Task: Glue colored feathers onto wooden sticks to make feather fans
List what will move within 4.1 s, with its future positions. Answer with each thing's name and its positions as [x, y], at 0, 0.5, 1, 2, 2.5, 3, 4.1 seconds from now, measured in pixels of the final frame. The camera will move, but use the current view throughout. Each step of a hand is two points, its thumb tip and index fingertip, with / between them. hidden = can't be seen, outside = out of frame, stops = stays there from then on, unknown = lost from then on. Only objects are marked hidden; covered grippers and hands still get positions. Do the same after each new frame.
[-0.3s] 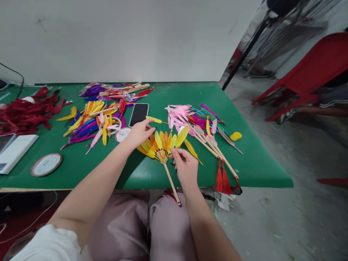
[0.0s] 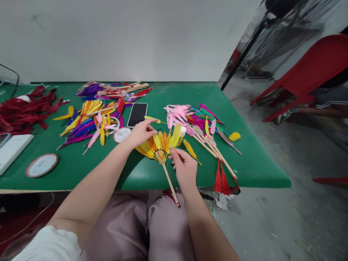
yellow and orange feather fan: [161, 154] [161, 154] [161, 154] [161, 154] [161, 154] [161, 154] [147, 150]
lemon-yellow feather: [175, 136] [160, 137] [156, 137] [154, 139] [153, 139] [154, 138] hidden
pale yellow feather: [157, 140] [133, 128] [131, 130] stops
left hand: [157, 132]/[158, 121] [134, 119]/[134, 112] [158, 131]/[161, 123] [156, 135]/[159, 124] [152, 128]/[155, 121] [152, 129]/[156, 122] [125, 178]/[131, 171]
right hand: [172, 150]/[169, 148] [165, 152]/[165, 155] [160, 151]/[161, 156] [167, 151]/[164, 151] [166, 152]/[163, 150] [167, 151]/[163, 150] [159, 193]/[161, 192]

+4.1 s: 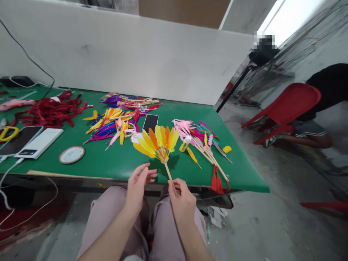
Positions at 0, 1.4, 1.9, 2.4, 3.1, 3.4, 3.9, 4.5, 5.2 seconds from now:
yellow and orange feather fan: [162, 151] [135, 166] [138, 170] [141, 173] [162, 155] [162, 155] [166, 154] stops
light yellow feather: [163, 129] [163, 129] [163, 129] [163, 129] [163, 129] [163, 129] [163, 129] [163, 129] [168, 123]
left hand: [148, 167]/[149, 165] [151, 166]/[155, 174] unknown
right hand: [171, 182]/[171, 183] [180, 198]/[181, 191] [172, 193]/[174, 186] [172, 195]/[170, 192] [166, 185]/[165, 190] [172, 179]/[173, 186] [175, 176]/[177, 184] [199, 165]/[199, 171] [202, 135]/[205, 131]

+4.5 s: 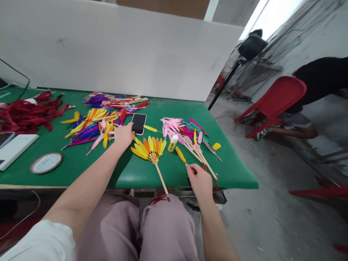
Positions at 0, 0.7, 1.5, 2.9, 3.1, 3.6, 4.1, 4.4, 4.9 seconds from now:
pale yellow feather: [131, 137] [131, 137] [154, 130] hidden hidden [136, 149] [137, 160] stops
light yellow feather: [151, 129] [154, 122] [161, 133] stops
orange feather: hidden hidden hidden [198, 140] [196, 137] [191, 139] stops
left hand: [134, 131]/[132, 124] [150, 113]/[150, 109] [152, 131]/[154, 129] [150, 138]/[156, 138] [144, 135]/[152, 134] [132, 149]/[139, 145] [137, 158]/[135, 147] [136, 157]/[131, 145] [137, 157]/[132, 144]
right hand: [187, 165]/[187, 171] [191, 133]/[193, 129] [185, 130]/[187, 131] [198, 137]/[197, 140] [197, 135]/[196, 136] [155, 161]/[153, 161] [155, 165]/[153, 165] [158, 163]/[156, 163] [157, 164]/[154, 163]

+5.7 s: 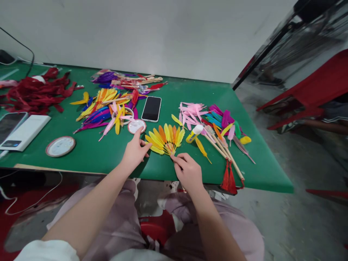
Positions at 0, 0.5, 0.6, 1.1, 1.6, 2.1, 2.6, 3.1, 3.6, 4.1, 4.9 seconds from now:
yellow and orange feather fan: [169, 146] [169, 146] [169, 146] [169, 146] [169, 146] [169, 146] [163, 139] [163, 138] [173, 144] [172, 144] [163, 144]
pale yellow feather: [155, 149] [146, 144] stops
long yellow feather: hidden hidden hidden hidden hidden hidden hidden hidden [186, 131] [201, 115] [172, 133]
left hand: [151, 144]/[143, 127] [150, 142]/[143, 127] [149, 141]/[142, 127] [147, 140]/[141, 127] [147, 141]/[141, 127] [143, 141]/[140, 134] [160, 154]/[162, 156] [163, 154]/[163, 159] [168, 162]/[166, 165] [165, 161]/[163, 164] [155, 160]/[156, 161]
right hand: [177, 161]/[170, 157] [177, 161]/[170, 157] [177, 161]/[170, 157] [177, 161]/[170, 156] [179, 160]/[173, 156] [179, 179]/[178, 191] [164, 179]/[160, 186] [158, 186]/[156, 190] [199, 124]/[199, 118] [208, 109]/[207, 113] [174, 125]/[175, 128]

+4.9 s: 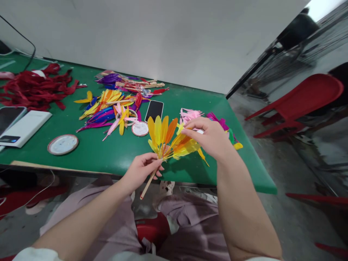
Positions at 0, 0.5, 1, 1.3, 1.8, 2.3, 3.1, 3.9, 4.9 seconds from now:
yellow and orange feather fan: [166, 146] [164, 143] [165, 144] [164, 144] [166, 144] [167, 145] [167, 147] [170, 146] [176, 147]
long yellow feather: [180, 136] [186, 153] [183, 155] [181, 156] [187, 158] [188, 153] [187, 154] [188, 154] [194, 154]
left hand: [163, 160]/[161, 162] [161, 157]/[160, 155] [161, 159]/[160, 156] [162, 158]/[160, 157] [163, 158]/[161, 157] [165, 161]/[162, 159] [165, 161]/[164, 160] [168, 160]/[165, 161] [175, 160]/[173, 163]
right hand: [183, 130]/[183, 133] [197, 146]/[198, 150] [191, 150]/[192, 154] [190, 151]/[191, 156] [175, 156]/[173, 158] [175, 155]/[175, 161] [174, 155]/[173, 162] [177, 155]/[175, 163] [175, 157]/[175, 159]

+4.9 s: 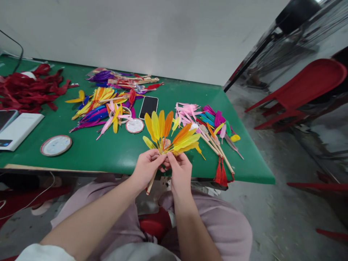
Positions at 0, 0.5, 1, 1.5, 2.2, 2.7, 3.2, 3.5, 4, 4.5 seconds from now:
yellow and orange feather fan: [165, 141] [165, 140] [157, 135] [162, 136] [167, 143] stops
golden yellow feather: [199, 150] [199, 150] [199, 150] [199, 150] [199, 150] [200, 144] [208, 138] [196, 132] [169, 103] [164, 102]
yellow glue stick with white cap: [191, 129] [191, 129] [191, 129] [191, 129] [191, 129] [191, 129] [191, 129] [191, 129] [193, 130] [212, 107]
left hand: [168, 155]/[167, 158] [168, 154]/[167, 155] [163, 146]/[162, 146] [160, 166]/[161, 154] [160, 149]/[164, 146] [161, 95]/[166, 97] [179, 125]/[180, 131] [194, 136]/[193, 140] [174, 110]/[171, 110] [168, 108]/[167, 107]
right hand: [168, 152]/[169, 154] [169, 150]/[169, 153] [156, 168]/[156, 172] [168, 164]/[167, 168] [192, 158]/[193, 157] [202, 151]/[201, 153] [205, 146]/[206, 148] [191, 146]/[198, 147] [184, 133]/[188, 126] [217, 106]/[201, 100]

